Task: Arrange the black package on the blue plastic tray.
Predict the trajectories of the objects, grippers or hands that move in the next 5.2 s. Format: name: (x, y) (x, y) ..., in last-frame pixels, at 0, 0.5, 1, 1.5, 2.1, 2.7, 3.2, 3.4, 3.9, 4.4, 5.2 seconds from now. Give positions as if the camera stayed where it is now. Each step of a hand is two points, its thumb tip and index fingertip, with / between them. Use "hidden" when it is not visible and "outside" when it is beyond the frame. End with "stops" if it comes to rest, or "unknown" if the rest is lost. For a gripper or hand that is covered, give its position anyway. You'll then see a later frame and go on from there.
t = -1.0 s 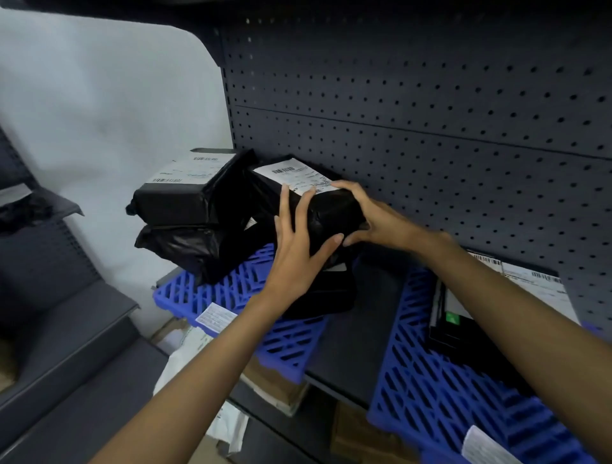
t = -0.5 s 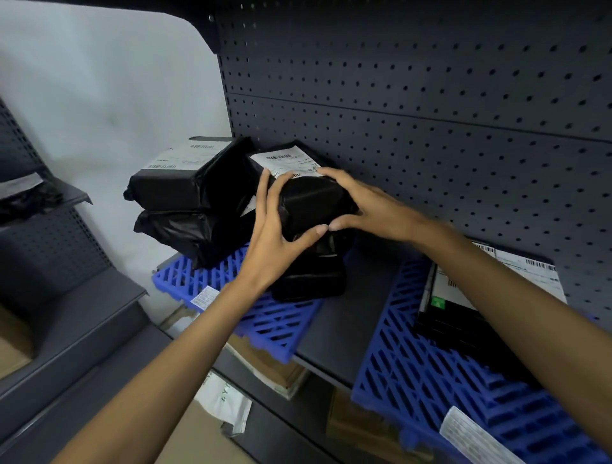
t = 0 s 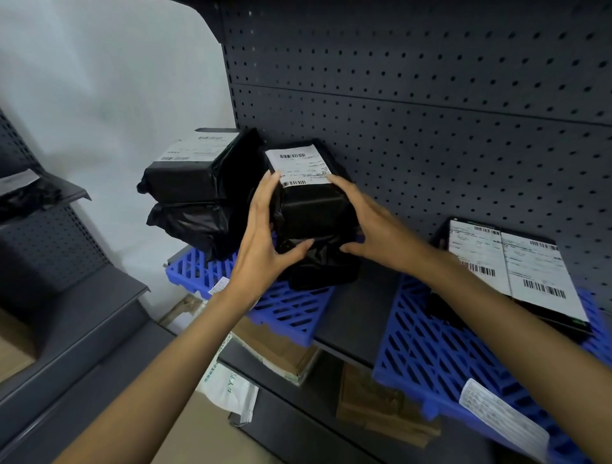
black package with white label: (308, 191) (304, 193) (296, 192) (294, 189) (289, 189) (281, 180) (281, 180) (281, 180) (281, 180) (281, 180) (289, 182)
black package with white label: (198, 166) (198, 166) (198, 166) (198, 166) (198, 166) (196, 166) (206, 168) (220, 171) (232, 170) (242, 169) (251, 168)
crinkled black plastic package: (199, 226) (199, 226) (199, 226) (199, 226) (199, 226) (216, 227) (228, 231) (246, 233) stops
left hand: (313, 239)/(278, 178) (307, 260)/(302, 195) (282, 258)/(282, 198) (281, 226)/(292, 187) (264, 206)/(284, 177) (168, 228)/(141, 161) (188, 227)/(145, 174) (206, 228)/(164, 174) (206, 212)/(181, 159) (201, 210)/(194, 159) (217, 208)/(221, 160)
right hand: (338, 251)/(331, 172) (332, 251)/(331, 176) (304, 262)/(317, 190) (312, 266)/(311, 191) (298, 212)/(318, 183) (183, 192)/(181, 152) (197, 195)/(178, 156) (217, 188)/(195, 152) (236, 195)/(215, 157) (242, 194)/(226, 159) (288, 224)/(295, 174)

